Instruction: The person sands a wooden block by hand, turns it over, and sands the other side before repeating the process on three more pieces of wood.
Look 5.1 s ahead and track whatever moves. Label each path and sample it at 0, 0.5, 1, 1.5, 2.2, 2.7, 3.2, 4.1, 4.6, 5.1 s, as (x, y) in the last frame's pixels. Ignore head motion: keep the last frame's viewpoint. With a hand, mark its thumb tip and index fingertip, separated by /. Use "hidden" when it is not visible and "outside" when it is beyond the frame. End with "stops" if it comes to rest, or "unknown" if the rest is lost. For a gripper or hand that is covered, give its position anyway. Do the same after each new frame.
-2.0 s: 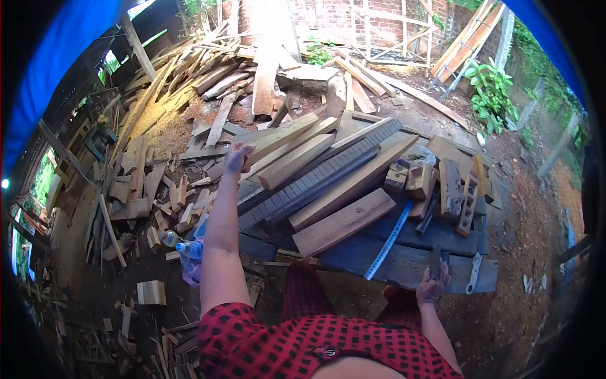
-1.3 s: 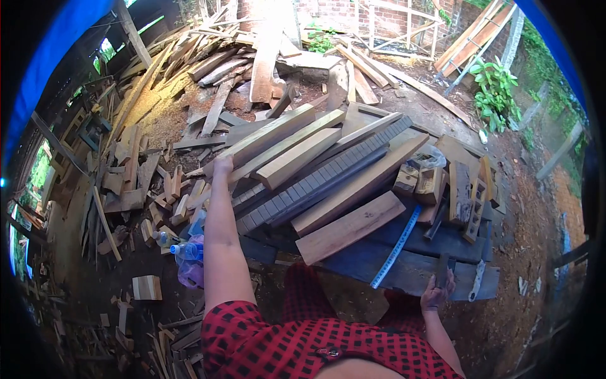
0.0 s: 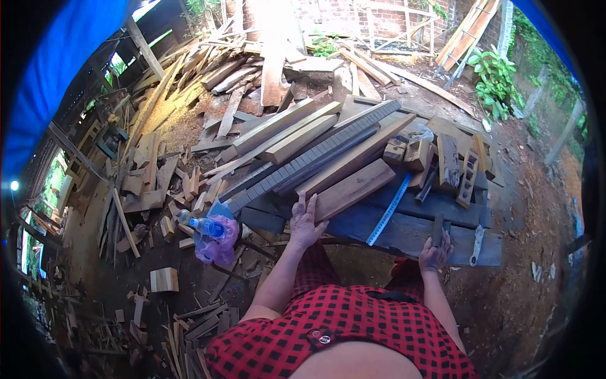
folded dark sandpaper: (439, 231) (440, 231) (440, 230) (440, 230) (440, 230) (439, 230) (435, 230) (446, 227) (415, 235) (385, 232)

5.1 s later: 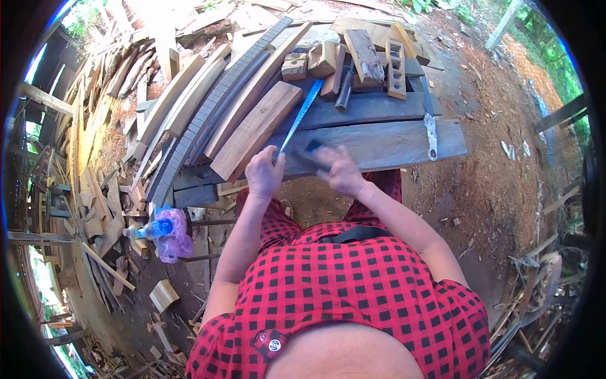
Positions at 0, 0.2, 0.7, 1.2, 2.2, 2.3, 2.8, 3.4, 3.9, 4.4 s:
reddish-brown wooden plank: (256, 129) (256, 129) (256, 129) (254, 128) (261, 149) (259, 153) (250, 171) (247, 160) (248, 162) (257, 163)
folded dark sandpaper: (312, 155) (308, 178) (344, 168) (364, 143) (238, 195) (248, 165) (251, 154) (262, 140) (263, 101) (266, 103)
blue metal ruler: (300, 117) (301, 118) (303, 129) stops
left hand: (283, 157)/(275, 154) (286, 161)/(278, 154) (247, 168)/(221, 151) (239, 176)/(212, 157) (254, 209)/(222, 193) (254, 211)/(222, 197) (252, 213)/(219, 199) (232, 207)/(228, 195) (238, 214)/(234, 200) (239, 209)/(240, 201)
right hand: (320, 172)/(318, 153) (323, 198)/(311, 181) (352, 184)/(349, 165) (361, 159)/(367, 140) (251, 209)/(232, 184) (257, 182)/(245, 160) (256, 170)/(249, 150) (263, 157)/(256, 136) (264, 117)/(263, 103) (264, 116)/(263, 110)

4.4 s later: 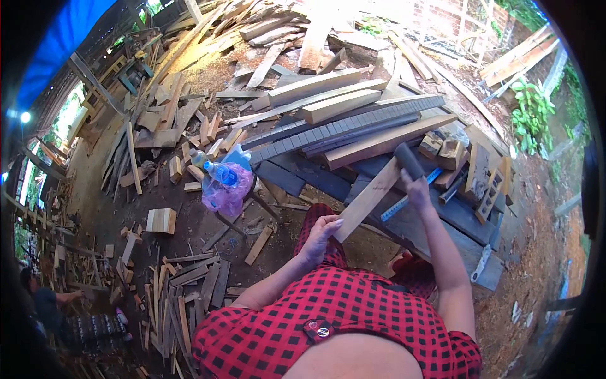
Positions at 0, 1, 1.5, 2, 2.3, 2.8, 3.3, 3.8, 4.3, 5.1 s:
reddish-brown wooden plank: (367, 198) (360, 196) (370, 147) (379, 124) (378, 138) stops
folded dark sandpaper: (409, 162) (355, 232) (445, 237) (445, 237) (446, 237) (446, 238) (447, 237) (447, 238) (471, 241) (449, 220)
short knotty wooden block: (476, 172) (476, 172) (476, 172) (476, 172) (476, 172) (476, 172) (480, 166) (474, 159) (429, 215) (411, 224)
left hand: (337, 222)/(336, 216) (318, 219)/(340, 222) (329, 161)/(336, 158) (351, 126)/(348, 128) (360, 147)/(353, 140) (453, 199)/(452, 180) (491, 200)/(487, 166) (489, 175)/(479, 167) (430, 208)/(445, 221) (403, 219)/(421, 232)
right hand: (402, 171)/(401, 165) (360, 247)/(354, 228) (439, 247)/(450, 235) (438, 244)/(451, 233) (438, 245)/(451, 235) (438, 246)/(451, 237) (439, 246)/(450, 237) (440, 246)/(450, 236) (458, 243)/(460, 240) (443, 225)/(452, 219)

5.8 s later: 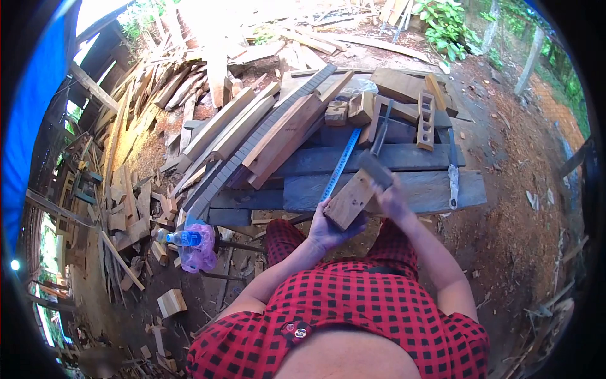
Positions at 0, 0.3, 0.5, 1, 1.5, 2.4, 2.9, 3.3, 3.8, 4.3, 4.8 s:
folded dark sandpaper: (375, 171) (362, 183) (385, 161) (356, 199) (358, 217) (388, 180) (390, 163) (382, 180) (394, 189) stops
short knotty wooden block: (352, 198) (351, 201) (355, 195) (369, 190) (372, 194) (356, 200) (353, 198) (350, 200) (319, 159) (314, 153) (312, 153)
left hand: (330, 198)/(356, 198) (328, 199)/(354, 197) (327, 197)/(352, 199) (352, 230)/(350, 205) (354, 230)/(350, 202) (329, 207)/(344, 205) (320, 209)/(340, 210) (322, 210)/(340, 210) (289, 171)/(299, 169) (292, 160)/(297, 162) (256, 238)/(253, 236)
right hand: (372, 185)/(374, 171) (361, 194)/(360, 178) (382, 177)/(387, 167) (358, 214)/(357, 191) (357, 225)/(353, 207) (385, 192)/(384, 183) (381, 181)/(384, 172) (375, 191)/(380, 175) (391, 200)/(397, 183) unknown

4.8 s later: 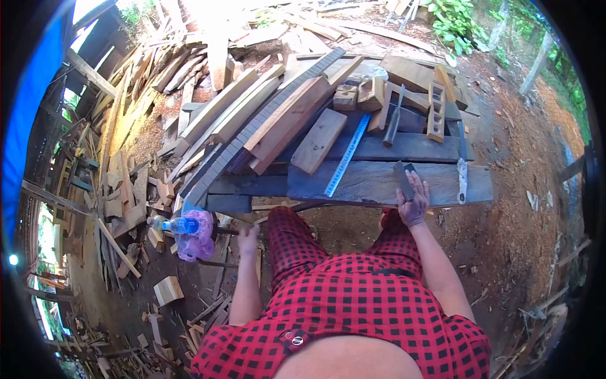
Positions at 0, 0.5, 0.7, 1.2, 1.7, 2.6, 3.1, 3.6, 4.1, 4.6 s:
thin small wooden slat: (412, 99) (412, 99) (412, 99) (412, 99) (412, 99) (412, 99) (412, 99) (412, 99) (429, 101) (425, 70)
left hand: (257, 226)/(253, 224) (275, 232)/(265, 229) (299, 238)/(278, 220) (315, 265)/(319, 251) (350, 259)/(339, 245) (388, 252)/(382, 248) (428, 182)/(426, 165) (429, 112)/(436, 99) (426, 103)/(431, 97) (416, 61)/(409, 50)

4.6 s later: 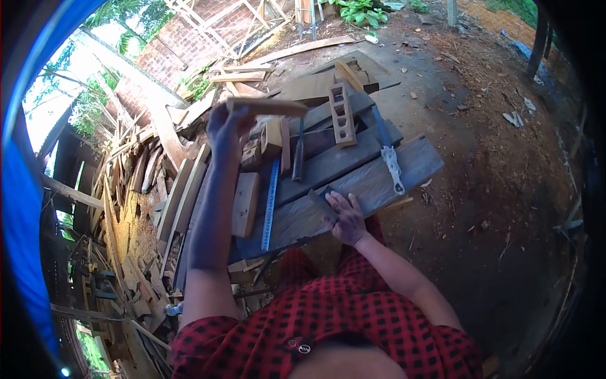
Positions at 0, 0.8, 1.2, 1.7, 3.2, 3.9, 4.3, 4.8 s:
folded dark sandpaper: (323, 204) (303, 213) (267, 252) (268, 253) (326, 194) (288, 235) (275, 254) (307, 204)
thin small wooden slat: (267, 107) (289, 230) (300, 223) (298, 225) (295, 231) (296, 228) (297, 229) (291, 228)
left hand: (244, 112)/(238, 103) (282, 248)/(272, 236) (281, 249)/(271, 238) (284, 251)/(273, 240) (284, 253)/(283, 244) (285, 256)/(277, 239) (284, 255)/(277, 239) (279, 249)/(280, 241)
right hand: (325, 218)/(326, 200) (302, 227)/(307, 209) (270, 267)/(267, 248) (275, 263)/(272, 247) (323, 206)/(326, 196) (291, 245)/(290, 228) (282, 265)/(278, 246) (307, 218)/(311, 201)

